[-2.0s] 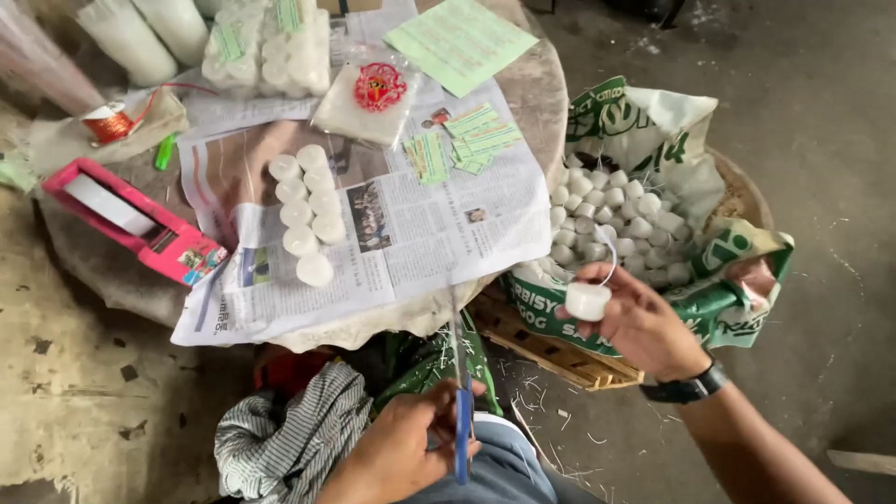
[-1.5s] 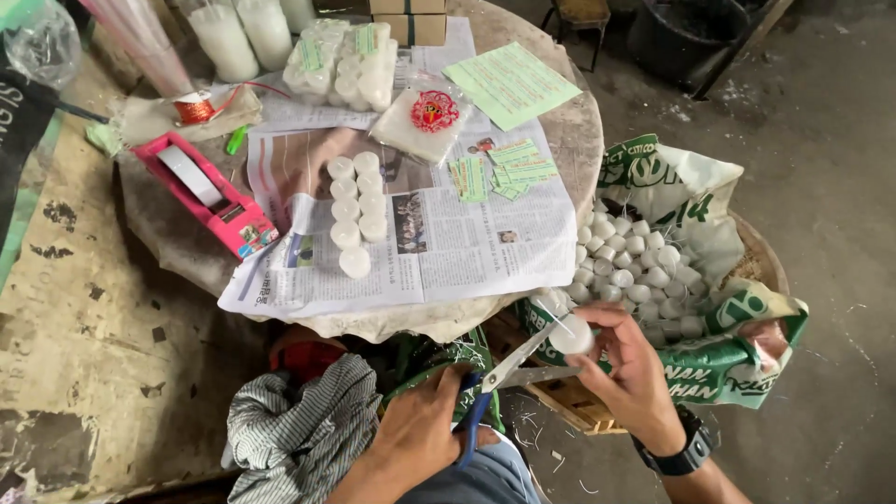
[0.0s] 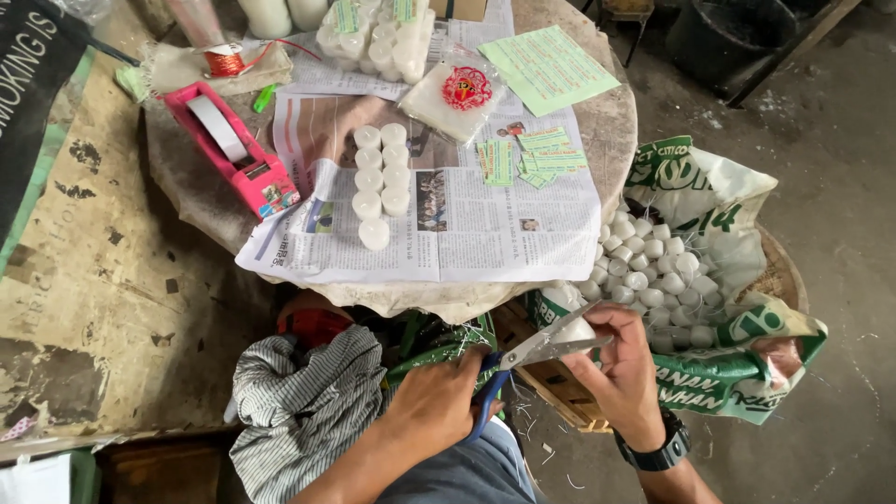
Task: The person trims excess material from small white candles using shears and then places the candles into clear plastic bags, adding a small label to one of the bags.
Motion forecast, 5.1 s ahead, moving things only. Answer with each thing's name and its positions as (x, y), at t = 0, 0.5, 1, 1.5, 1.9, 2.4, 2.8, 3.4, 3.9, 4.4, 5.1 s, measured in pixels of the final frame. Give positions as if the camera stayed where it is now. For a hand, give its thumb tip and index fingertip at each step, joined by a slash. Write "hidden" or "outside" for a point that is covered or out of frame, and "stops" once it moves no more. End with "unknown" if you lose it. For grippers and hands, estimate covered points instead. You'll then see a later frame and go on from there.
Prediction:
blue-handled shears: (510, 360) (516, 365) (509, 360) (510, 362) (493, 351) (501, 358) (481, 348) (488, 273) (516, 234) (489, 243) (489, 243)
small white candle: (571, 335) (571, 335) (573, 330) (566, 332) (560, 328) (559, 326) (566, 332) (575, 325) (577, 329) (449, 344) (363, 393)
grey striped cloth: (308, 409) (308, 409) (308, 409) (308, 409) (308, 409) (308, 409) (308, 409) (308, 409) (308, 409) (302, 424) (329, 400)
left hand: (503, 407)/(482, 359) (508, 411)/(490, 378) (507, 403)/(492, 384) (504, 408)/(483, 362) (489, 394)/(472, 336) (485, 392)/(469, 361) (479, 393)/(457, 345) (460, 317)/(462, 261) (494, 242)/(487, 261) (283, 434)/(262, 422) (351, 335)/(335, 343)
right hand: (569, 351)/(591, 321) (556, 351)/(590, 335) (571, 349)/(595, 317) (560, 352)/(581, 328) (570, 350)/(566, 314) (573, 345)/(573, 318) (593, 333)/(568, 326) (605, 324)/(565, 314) (604, 328)/(570, 319) (456, 354)/(448, 335) (369, 412)/(361, 372)

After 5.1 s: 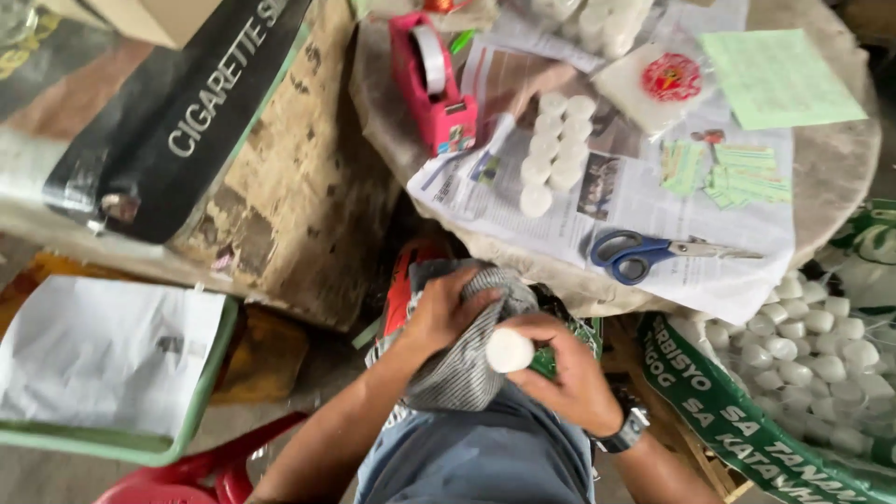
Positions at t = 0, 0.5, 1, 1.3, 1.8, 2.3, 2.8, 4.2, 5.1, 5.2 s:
small white candle: (508, 350) (547, 336) (552, 348) (549, 343) (534, 319) (517, 317) (531, 320) (543, 325) (550, 309) (553, 311)
grey striped cloth: (469, 343) (491, 359) (463, 347) (477, 360) (489, 360) (479, 349) (478, 355) (488, 360) (485, 334) (476, 340)
left hand: (500, 292)/(480, 294) (532, 327)/(530, 287) (510, 318)/(500, 278) (532, 327)/(527, 276) (529, 315)/(527, 270) (510, 299)/(516, 286) (532, 310)/(510, 297) (517, 302)/(512, 277) (540, 326)/(528, 288) (545, 336)/(529, 287)
right hand: (510, 369)/(511, 330) (546, 355)/(550, 323) (580, 351)/(536, 329) (568, 348)/(544, 323) (526, 334)/(546, 301) (505, 374)/(526, 304) (519, 339)/(546, 300) (534, 342)/(547, 310) (550, 317)/(556, 297) (550, 316)/(558, 295)

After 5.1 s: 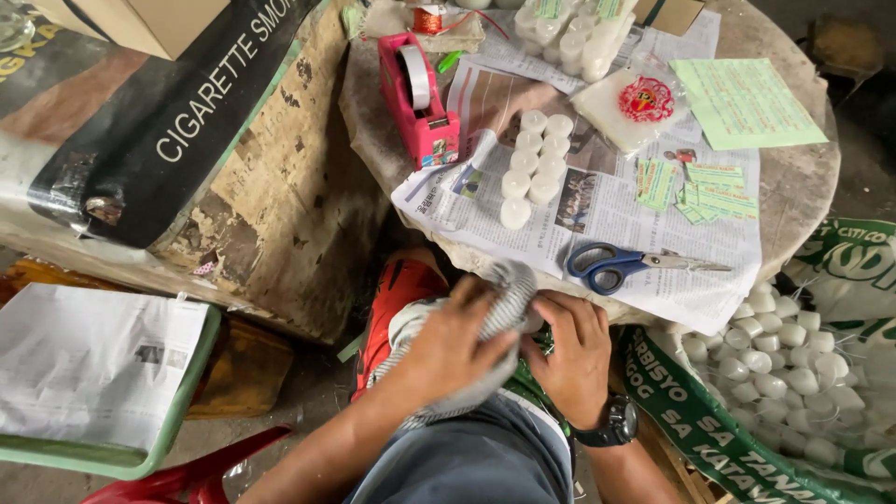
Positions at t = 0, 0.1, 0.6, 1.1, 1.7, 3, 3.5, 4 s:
small white candle: (531, 318) (534, 319) (528, 315) (536, 322) (557, 324) (550, 217) stops
grey striped cloth: (469, 343) (459, 349) (435, 363) (404, 361) (439, 350) stops
left hand: (517, 332)/(507, 295) (523, 341)/(509, 295) (468, 340)/(448, 309) (505, 337)/(499, 308) (571, 349)/(572, 302) (333, 226)/(415, 189) (460, 218)/(479, 196) (616, 106)/(607, 112)
right hand: (529, 324)/(534, 304) (529, 323)/(535, 302) (526, 334)/(536, 295) (546, 342)/(544, 304) (582, 341)/(579, 317) (421, 329)/(404, 270) (661, 110)/(655, 106) (641, 119)/(640, 113)

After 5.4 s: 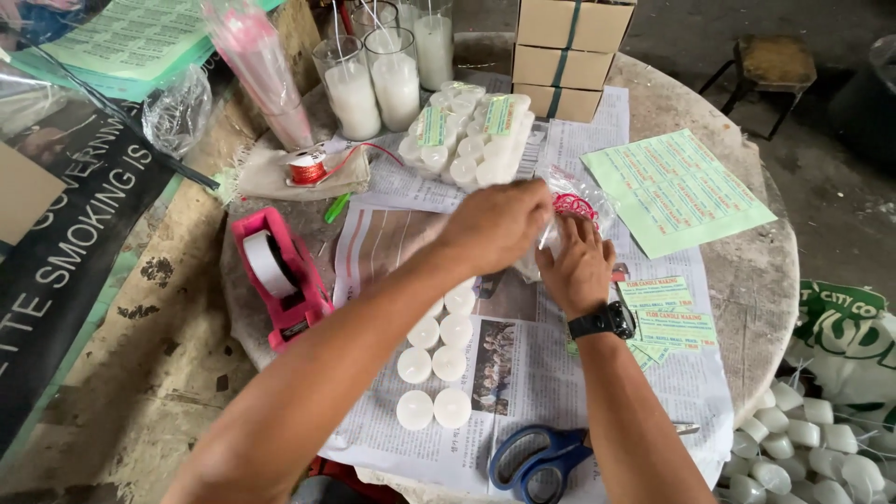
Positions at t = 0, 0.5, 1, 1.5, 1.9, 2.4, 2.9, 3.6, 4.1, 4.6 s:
small white candle: (451, 407) (451, 407) (451, 407) (451, 407) (451, 407) (451, 407) (451, 407) (451, 407) (494, 466) (483, 439)
clear plastic bag: (549, 217) (372, 264) (377, 392) outside outside outside outside (494, 401) (489, 412) (490, 399)
pack of plastic bags with red logo: (568, 221) (542, 228) (534, 255) stops
left hand: (541, 214)/(539, 218) (346, 180)/(375, 202) (330, 295)/(331, 305) outside/(310, 503) outside outside outside (421, 437)/(410, 398) (484, 495)/(481, 468) (473, 473)/(468, 462)
right hand: (543, 248)/(557, 218) (533, 249)/(561, 220) (596, 334)/(548, 266) outside outside/(525, 471) outside outside (522, 420)/(514, 407) (508, 437)/(493, 434) (510, 450)/(518, 402)

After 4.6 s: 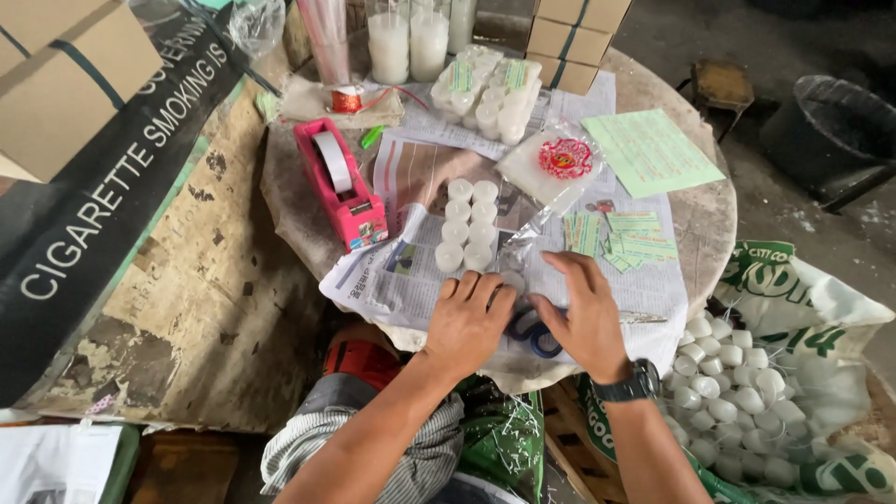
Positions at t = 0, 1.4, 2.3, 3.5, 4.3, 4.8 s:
small white candle: (512, 286) (536, 308) hidden (509, 270) stops
small white candle: hidden (510, 285) hidden (534, 290) (516, 292) (505, 293)
small white candle: (448, 256) (448, 256) (448, 256) (448, 256) (516, 317) hidden
clear plastic bag: (525, 245) (523, 267) (532, 247) (520, 267) (514, 269) (511, 266)
left hand: (511, 295)/(503, 296) (532, 318)/(535, 290) (527, 303)/(529, 268) (497, 294)/(490, 289) (519, 325)/(516, 302) (503, 313)/(495, 281)
right hand: (530, 296)/(539, 259) (552, 289)/(540, 283) (550, 293)/(542, 294) (536, 309)/(547, 296) (521, 279)/(518, 280) (520, 280)/(513, 286)

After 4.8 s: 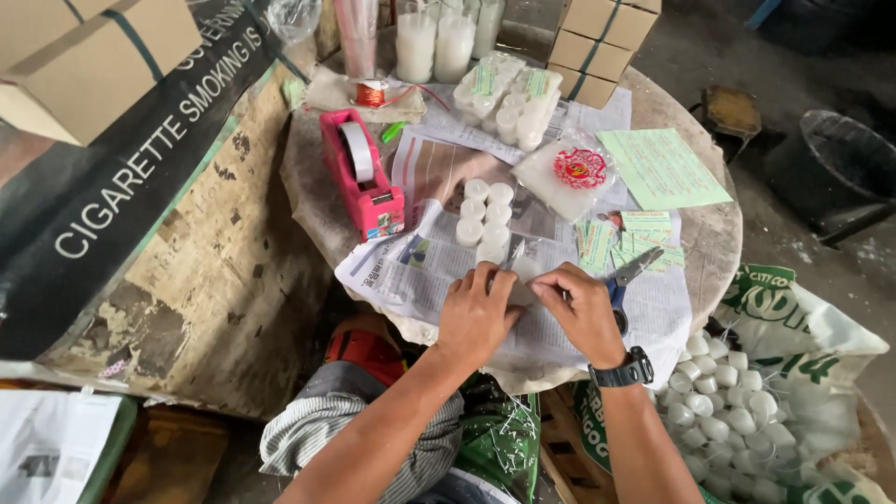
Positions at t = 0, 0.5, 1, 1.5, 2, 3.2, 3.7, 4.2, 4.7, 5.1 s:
small white candle: (521, 291) (515, 293) (530, 274) stops
small white candle: hidden hidden hidden (561, 290) (562, 282) (557, 267) stops
small white candle: (491, 253) (491, 253) (491, 253) (491, 247) (547, 302) hidden (546, 294) stops
small white candle: (469, 231) (469, 231) (469, 231) (469, 231) (469, 231) (469, 231) (470, 231) (528, 312) (518, 291) (519, 296)
clear plastic bag: (529, 266) (523, 273) (539, 267) (545, 274) (550, 272) (542, 266) (539, 271) (541, 273) (539, 268) (540, 277)
left hand: (515, 311)/(511, 279) (497, 296)/(495, 289) (488, 275)/(485, 248) (497, 265)/(487, 243) (544, 315)/(536, 311) (520, 294)/(509, 290) (483, 248)/(470, 218) (532, 330)/(532, 308) (516, 312)/(515, 283) (501, 255)/(495, 226)
right hand: (538, 279)/(530, 284) (515, 306)/(527, 282) (528, 299)/(532, 287) (556, 307)/(564, 285) (569, 298)/(567, 294) (551, 308)/(559, 311) (551, 313)/(560, 293) (543, 298)/(535, 285) (546, 299)/(537, 285) (546, 313)/(557, 287)

